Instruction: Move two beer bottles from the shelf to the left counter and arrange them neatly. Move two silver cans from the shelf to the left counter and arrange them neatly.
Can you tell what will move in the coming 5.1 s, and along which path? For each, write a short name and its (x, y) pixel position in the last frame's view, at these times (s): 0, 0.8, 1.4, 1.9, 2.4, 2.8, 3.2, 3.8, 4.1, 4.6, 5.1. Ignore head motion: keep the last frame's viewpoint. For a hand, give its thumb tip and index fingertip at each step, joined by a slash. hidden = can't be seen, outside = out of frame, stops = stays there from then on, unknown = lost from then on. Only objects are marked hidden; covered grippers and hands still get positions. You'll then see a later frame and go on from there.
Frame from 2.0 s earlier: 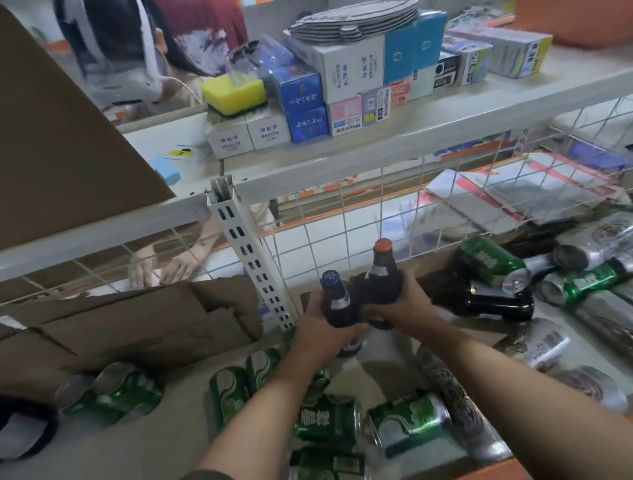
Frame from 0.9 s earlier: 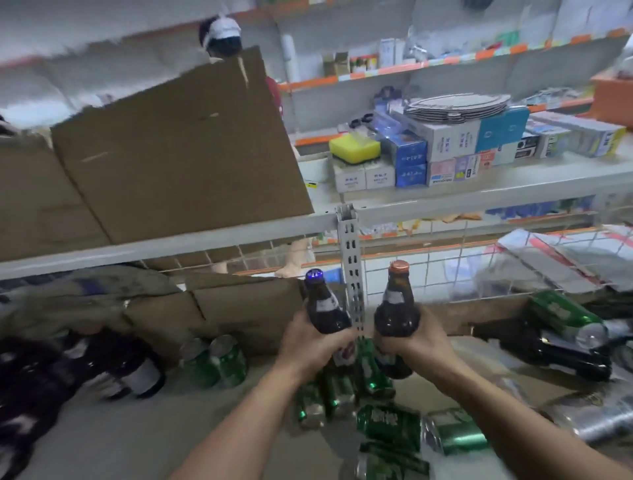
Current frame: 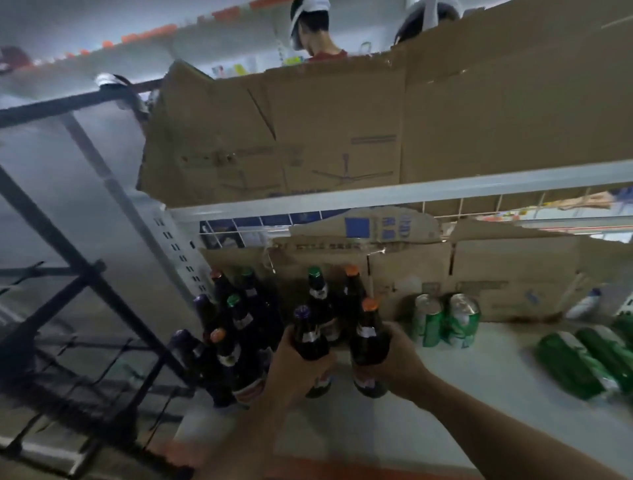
dark beer bottle with blue cap: (311, 348) (324, 340) (326, 335) (332, 353) stops
left hand: (332, 359)/(312, 329) (340, 365)/(320, 343) (333, 363)/(324, 341) (331, 327)/(321, 321) outside outside outside outside outside outside outside
right hand: (355, 363)/(371, 358) (353, 382)/(371, 347) (350, 379)/(364, 351) (380, 364)/(391, 322) outside outside outside outside outside outside outside

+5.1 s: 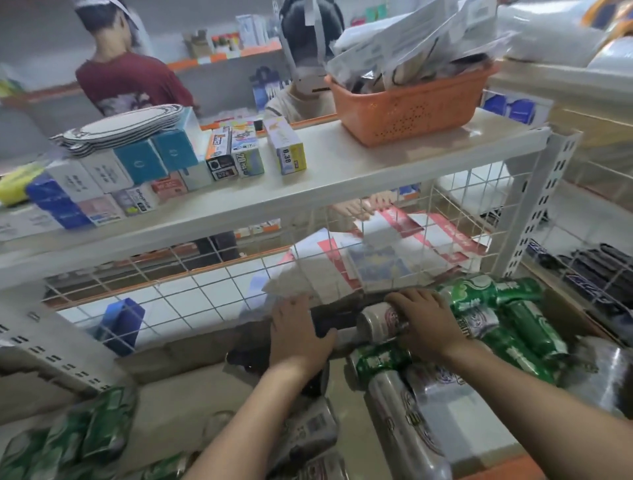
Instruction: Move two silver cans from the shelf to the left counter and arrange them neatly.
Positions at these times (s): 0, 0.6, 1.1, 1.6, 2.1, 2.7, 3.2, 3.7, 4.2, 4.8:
tall silver can: (388, 321) (383, 273) (351, 302) (334, 336) (297, 414) (299, 402) (129, 423) outside outside outside
tall silver can: (408, 426) (408, 426) (408, 426) (408, 426) (402, 423) (414, 416) (290, 357) outside outside outside
left hand: (333, 328)/(309, 296) (398, 319)/(390, 276) (374, 319)/(354, 287) (363, 358)/(341, 312) (322, 458)/(308, 392) (334, 431)/(309, 379) (157, 448)/(131, 414) outside outside outside
right hand: (395, 335)/(383, 297) (375, 300)/(384, 267) (380, 344)/(401, 369) (384, 385)/(401, 389) (396, 478)/(426, 454) (381, 447)/(402, 404) (245, 388)/(259, 365) outside outside outside

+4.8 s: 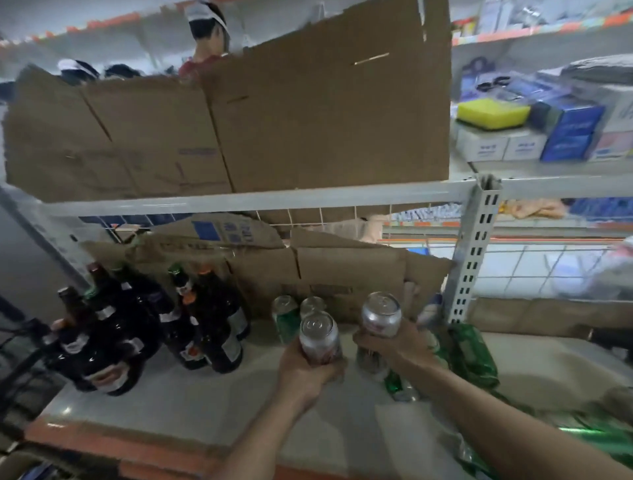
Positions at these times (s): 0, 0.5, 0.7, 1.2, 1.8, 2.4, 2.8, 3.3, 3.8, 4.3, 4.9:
tall silver can: (320, 343) (341, 326) (354, 323) (355, 315) (363, 311) (366, 308) (372, 309) stops
tall silver can: (378, 331) (394, 322) (413, 317) (410, 323) (427, 317) (419, 315) (411, 314) stops
left hand: (343, 368)/(329, 346) (360, 352)/(349, 328) (377, 348)/(359, 319) (374, 340)/(362, 314) (381, 335)/(365, 304) (385, 337)/(367, 299) (379, 339)/(371, 305) (381, 337)/(371, 305) (385, 327)/(365, 303) (405, 373)/(397, 345) (371, 365)/(356, 340)
right hand: (359, 343)/(365, 332) (374, 335)/(386, 329) (392, 326)/(400, 316) (390, 338)/(403, 328) (404, 326)/(415, 309) (402, 341)/(413, 313) (396, 343)/(408, 302) (393, 342)/(405, 298) (412, 355)/(427, 309) (481, 386)/(492, 355) (431, 381)/(453, 344)

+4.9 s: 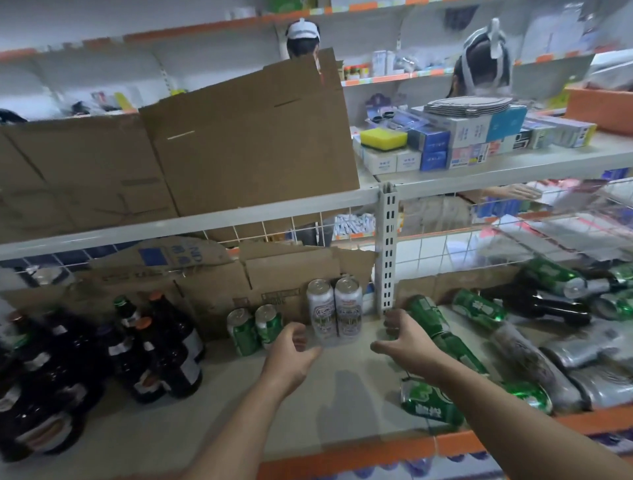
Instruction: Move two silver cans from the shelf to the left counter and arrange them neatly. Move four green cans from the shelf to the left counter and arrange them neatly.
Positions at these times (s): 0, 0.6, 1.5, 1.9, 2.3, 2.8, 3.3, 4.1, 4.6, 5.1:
green soda can: (552, 278) (552, 278) (552, 278) (552, 278) (552, 278) (554, 271) (554, 267) (394, 289) (375, 314) (361, 283)
green soda can: (427, 315) (427, 315) (427, 315) (427, 315) (427, 315) (427, 315) (427, 315) (427, 315) (430, 308) (433, 258)
left hand: (323, 346)/(308, 330) (334, 321)/(321, 295) (331, 286)/(324, 274) (440, 293)/(430, 273) (565, 282)/(539, 262) (540, 279)/(518, 260) (516, 282)/(501, 261) (429, 307)/(407, 288) (414, 324)/(388, 303) (395, 297)/(375, 276)
right hand: (371, 347)/(384, 316) (339, 329)/(345, 302) (374, 299)/(384, 279) (489, 304)/(499, 280) (617, 298)/(629, 279) (567, 282)/(572, 271) (567, 266)/(564, 257) (449, 296)/(451, 293) (432, 326)/(443, 321) (424, 234)/(432, 234)

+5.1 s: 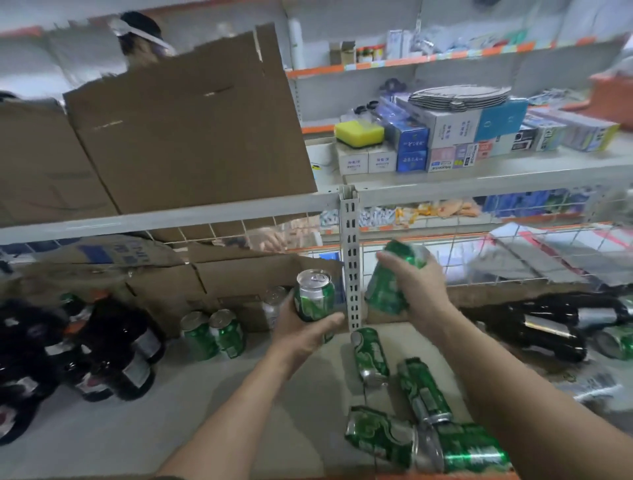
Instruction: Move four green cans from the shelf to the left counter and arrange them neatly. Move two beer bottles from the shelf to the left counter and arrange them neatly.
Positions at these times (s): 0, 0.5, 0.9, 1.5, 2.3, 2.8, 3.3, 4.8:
green soda can: (315, 298) (234, 336) (178, 345) (182, 363) (189, 361) (189, 360) (188, 360) hidden
green soda can: (394, 278) (305, 331) (242, 348) (220, 359) (229, 355) (227, 356) (227, 356) hidden
left hand: (342, 321)/(325, 294) (263, 348)/(246, 330) (198, 363)/(184, 337) (189, 385)/(184, 355) (196, 381)/(191, 352) (197, 381)/(192, 353) (200, 381)/(193, 353) (520, 401)/(520, 360)
right hand: (375, 253)/(395, 249) (279, 338)/(290, 305) (208, 365)/(222, 334) (192, 371)/(209, 342) (201, 371)/(228, 346) (204, 373)/(228, 350) (206, 376)/(228, 350) outside

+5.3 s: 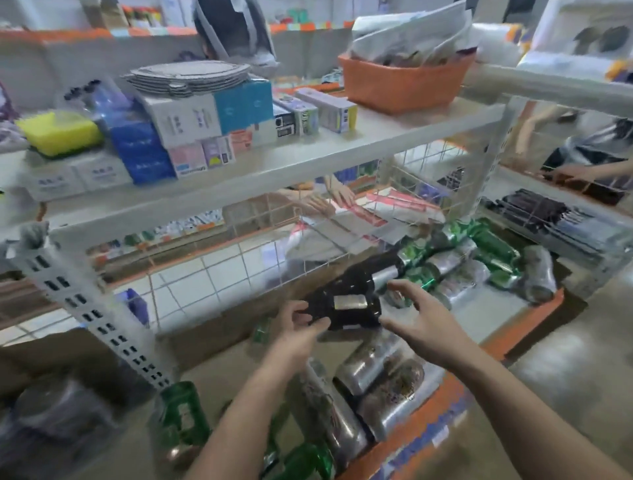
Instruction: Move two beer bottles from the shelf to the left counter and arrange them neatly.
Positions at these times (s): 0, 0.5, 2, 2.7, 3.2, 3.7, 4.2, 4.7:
dark beer bottle with red-orange cap: (341, 309) (347, 309) (343, 251) hidden hidden hidden hidden hidden
dark beer bottle with blue cap: (374, 274) (363, 276) (403, 207) outside hidden hidden hidden outside
left hand: (329, 321)/(310, 306) (349, 296)/(328, 315) (372, 240)/(327, 238) unknown
right hand: (379, 320)/(382, 286) (368, 290)/(356, 266) (402, 227)/(379, 214) outside unknown

